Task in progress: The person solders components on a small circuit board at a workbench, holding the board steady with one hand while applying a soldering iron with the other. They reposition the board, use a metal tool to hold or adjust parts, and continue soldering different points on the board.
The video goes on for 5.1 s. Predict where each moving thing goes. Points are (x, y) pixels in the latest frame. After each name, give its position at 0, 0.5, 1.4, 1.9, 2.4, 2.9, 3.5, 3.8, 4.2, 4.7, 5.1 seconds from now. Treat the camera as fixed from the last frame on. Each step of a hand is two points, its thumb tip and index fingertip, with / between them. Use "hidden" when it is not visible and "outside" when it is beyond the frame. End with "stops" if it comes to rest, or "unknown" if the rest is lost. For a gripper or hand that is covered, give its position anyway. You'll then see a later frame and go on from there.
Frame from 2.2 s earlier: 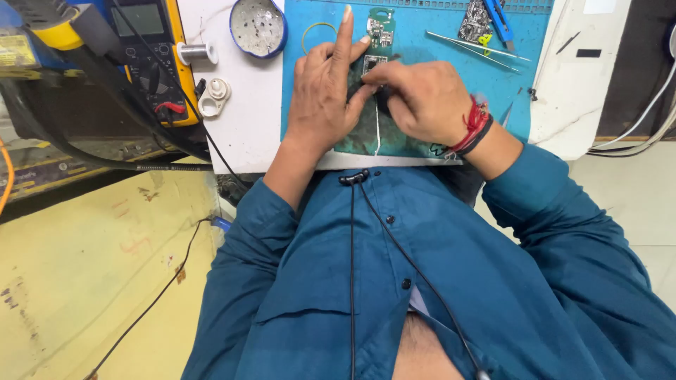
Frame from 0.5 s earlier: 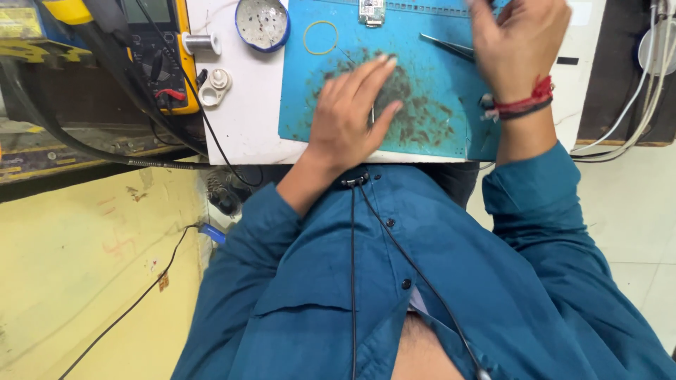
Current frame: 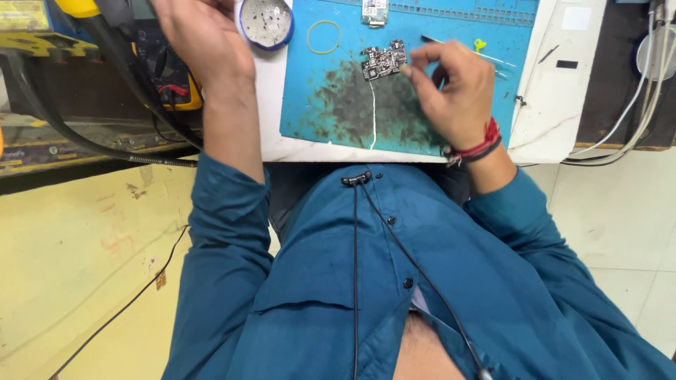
small black circuit board: (383, 60) (386, 65) (386, 65) (384, 73) (382, 82) (384, 87) (383, 85) (381, 83) stops
grey soldering iron: hidden hidden (527, 77) (457, 125) (453, 138) (455, 143) (458, 137) (469, 145) (477, 102) (475, 111) (472, 112)
right hand: (408, 68)/(417, 58) (423, 119)/(432, 93) (514, 14)/(510, 14) (420, 99)/(428, 95) (407, 108)/(418, 108) (409, 111)/(420, 111) (416, 106)/(423, 105) (443, 107)/(452, 109) (429, 81)/(437, 75) (430, 81)/(430, 83) (427, 85)/(428, 88)

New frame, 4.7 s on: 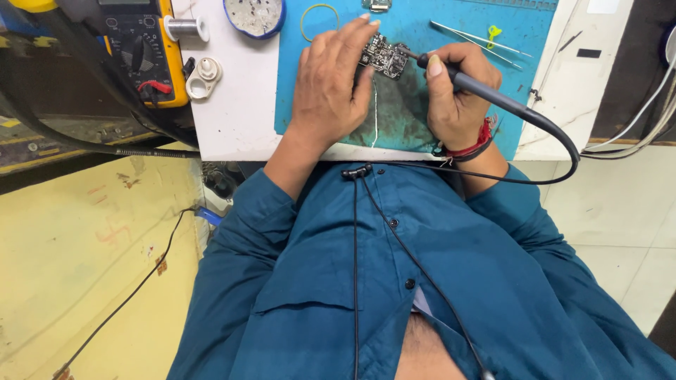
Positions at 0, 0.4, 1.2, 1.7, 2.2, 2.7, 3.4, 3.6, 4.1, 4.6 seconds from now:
grey soldering iron: (482, 91) (478, 92) (466, 106) (465, 108) (464, 108) (465, 111) (461, 112) (462, 113) (458, 115) (453, 121)
left hand: (375, 73)/(369, 23) (394, 81)/(370, 17) (387, 89)/(366, 27) stops
right hand: (434, 58)/(434, 59) (431, 62)/(432, 65) (417, 78)/(423, 80) (418, 79)/(423, 81) (417, 79)/(423, 81) (416, 79)/(423, 81) (415, 81)/(419, 81) (414, 81)/(421, 82) (411, 85)/(416, 85) (411, 86)/(417, 86)

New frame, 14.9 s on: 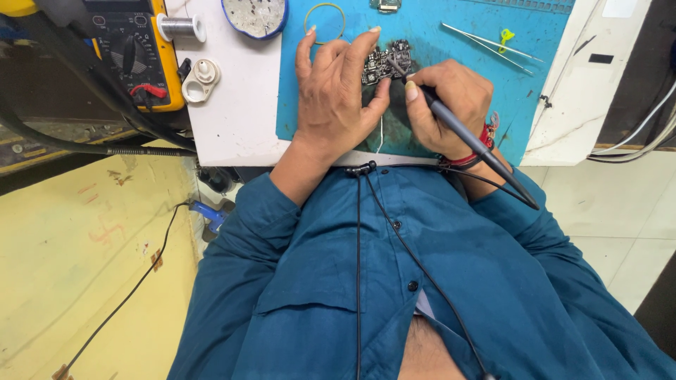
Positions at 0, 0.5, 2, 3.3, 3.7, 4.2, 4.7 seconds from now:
grey soldering iron: (452, 121) (467, 112) (449, 124) stops
left hand: (385, 79)/(371, 27) (384, 95)/(372, 21) unknown
right hand: (411, 83)/(416, 81) (412, 82)/(420, 76) (397, 90)/(409, 84) stops

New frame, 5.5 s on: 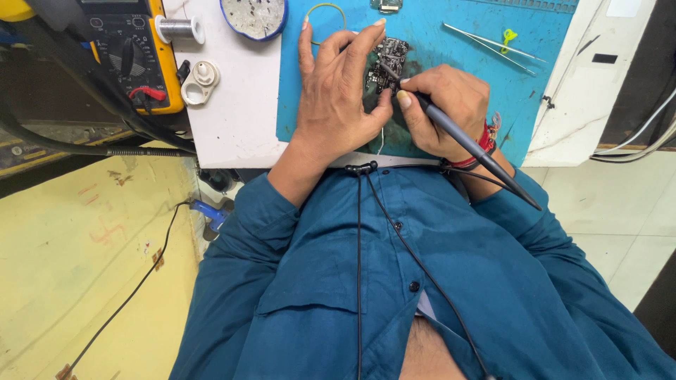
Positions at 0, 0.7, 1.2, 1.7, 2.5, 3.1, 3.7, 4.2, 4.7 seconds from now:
grey soldering iron: (449, 126) (449, 125) (449, 124) (450, 124) (447, 124) (449, 124) (450, 126) (452, 123) (470, 111)
right hand: (400, 89)/(409, 84) (403, 89)/(410, 85) (404, 87)/(411, 83) (404, 86)/(411, 82) (402, 87)/(410, 83) (401, 88)/(409, 82) (405, 87)/(412, 85) (407, 85)/(413, 83) (420, 68)/(425, 65)

